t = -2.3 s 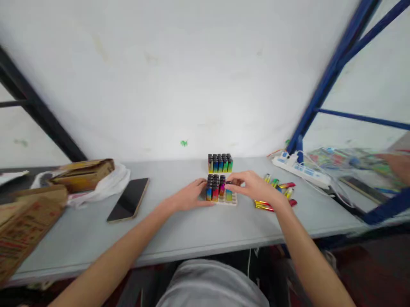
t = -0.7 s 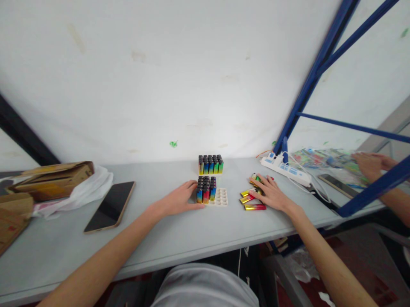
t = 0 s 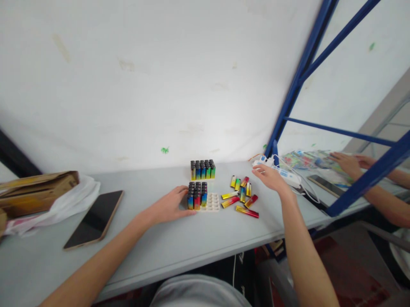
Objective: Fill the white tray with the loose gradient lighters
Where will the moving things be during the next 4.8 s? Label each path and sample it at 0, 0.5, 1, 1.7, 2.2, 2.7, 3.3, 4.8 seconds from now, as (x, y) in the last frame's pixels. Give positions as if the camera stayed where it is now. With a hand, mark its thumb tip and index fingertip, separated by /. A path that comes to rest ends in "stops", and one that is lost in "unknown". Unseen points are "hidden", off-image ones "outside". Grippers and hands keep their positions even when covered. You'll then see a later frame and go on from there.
white-yellow gradient lighter: (249, 189) (248, 190) (249, 191) (253, 181) (234, 170) (218, 180) (218, 180) (200, 199)
right hand: (254, 172)/(252, 170) (245, 180)/(247, 180) (245, 184)/(249, 179) (249, 185)/(251, 181) (227, 170)/(226, 172) (216, 173)/(221, 185) (215, 171)/(219, 185) (197, 205)/(203, 207)

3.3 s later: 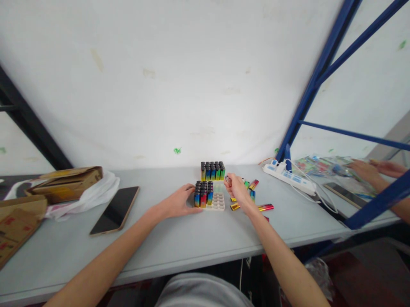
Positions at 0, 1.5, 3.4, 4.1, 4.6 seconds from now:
white-yellow gradient lighter: (227, 181) (210, 198) stops
green-yellow gradient lighter: (247, 184) (247, 184) hidden (233, 170) (225, 182)
right hand: (225, 172)/(229, 186) (207, 203)/(212, 206) unknown

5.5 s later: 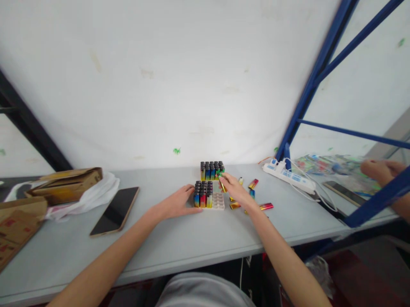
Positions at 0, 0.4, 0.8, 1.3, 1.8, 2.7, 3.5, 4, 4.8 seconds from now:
red-yellow gradient lighter: (265, 206) (265, 206) (265, 206) (265, 206) (265, 206) (265, 206) (257, 198) (256, 195) (253, 194)
right hand: (217, 176)/(217, 180) (215, 186)/(215, 181) (216, 193)/(212, 185) (245, 185)/(240, 185) (252, 186)/(249, 182) (267, 198)/(265, 194) (259, 200)/(256, 193) (253, 186)/(252, 185) (238, 181)/(234, 173)

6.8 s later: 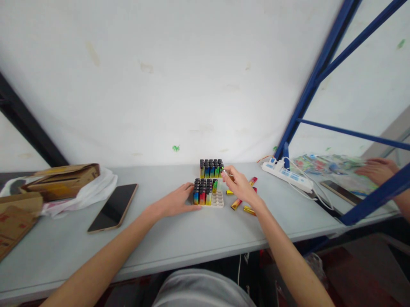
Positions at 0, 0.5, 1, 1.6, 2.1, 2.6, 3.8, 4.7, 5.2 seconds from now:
white-yellow gradient lighter: (225, 175) (215, 188) (215, 188) (215, 189) (215, 189) (215, 189) (215, 189) (215, 189) hidden
white-yellow gradient lighter: (229, 193) hidden hidden hidden (233, 192) (237, 176) (226, 178) (220, 191) (215, 192)
right hand: (222, 174)/(221, 177) (214, 185)/(215, 187) (216, 187)/(216, 191) (219, 189)/(221, 193) (238, 192)/(238, 191) (235, 172)/(236, 175) (224, 170)/(229, 184) (217, 185)/(219, 187) (214, 192)/(218, 196)

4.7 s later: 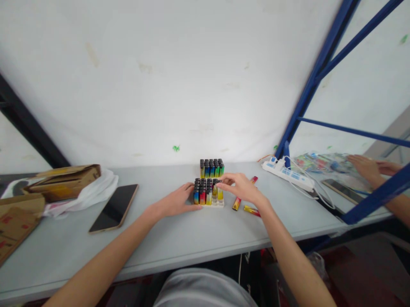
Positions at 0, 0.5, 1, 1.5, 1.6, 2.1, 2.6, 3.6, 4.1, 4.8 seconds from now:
blue-yellow gradient lighter: (249, 191) (249, 191) (249, 191) (249, 191) (249, 192) (247, 187) (233, 174) (229, 177) (224, 183) (217, 192)
red-yellow gradient lighter: (255, 193) (255, 193) (255, 193) (255, 193) (255, 193) (264, 196) (263, 195) stops
right hand: (217, 185)/(219, 187) (214, 191)/(218, 195) (240, 178)/(242, 181) (253, 185)/(256, 185) (250, 188)/(254, 188) (243, 187)/(245, 188) (229, 172)/(228, 174) (221, 174)/(228, 184) unknown

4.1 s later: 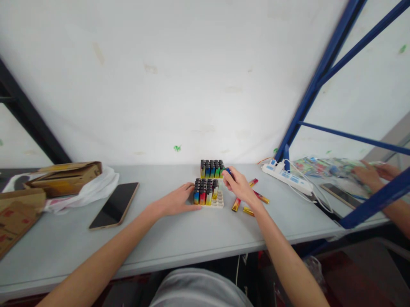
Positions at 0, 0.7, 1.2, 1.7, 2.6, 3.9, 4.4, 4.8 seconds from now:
blue-yellow gradient lighter: (224, 184) (217, 193) (215, 195) (215, 195) (215, 195) (215, 195) hidden hidden
red-yellow gradient lighter: (261, 198) (261, 198) (261, 198) (260, 196) (232, 175) (230, 175) (220, 195) (216, 197)

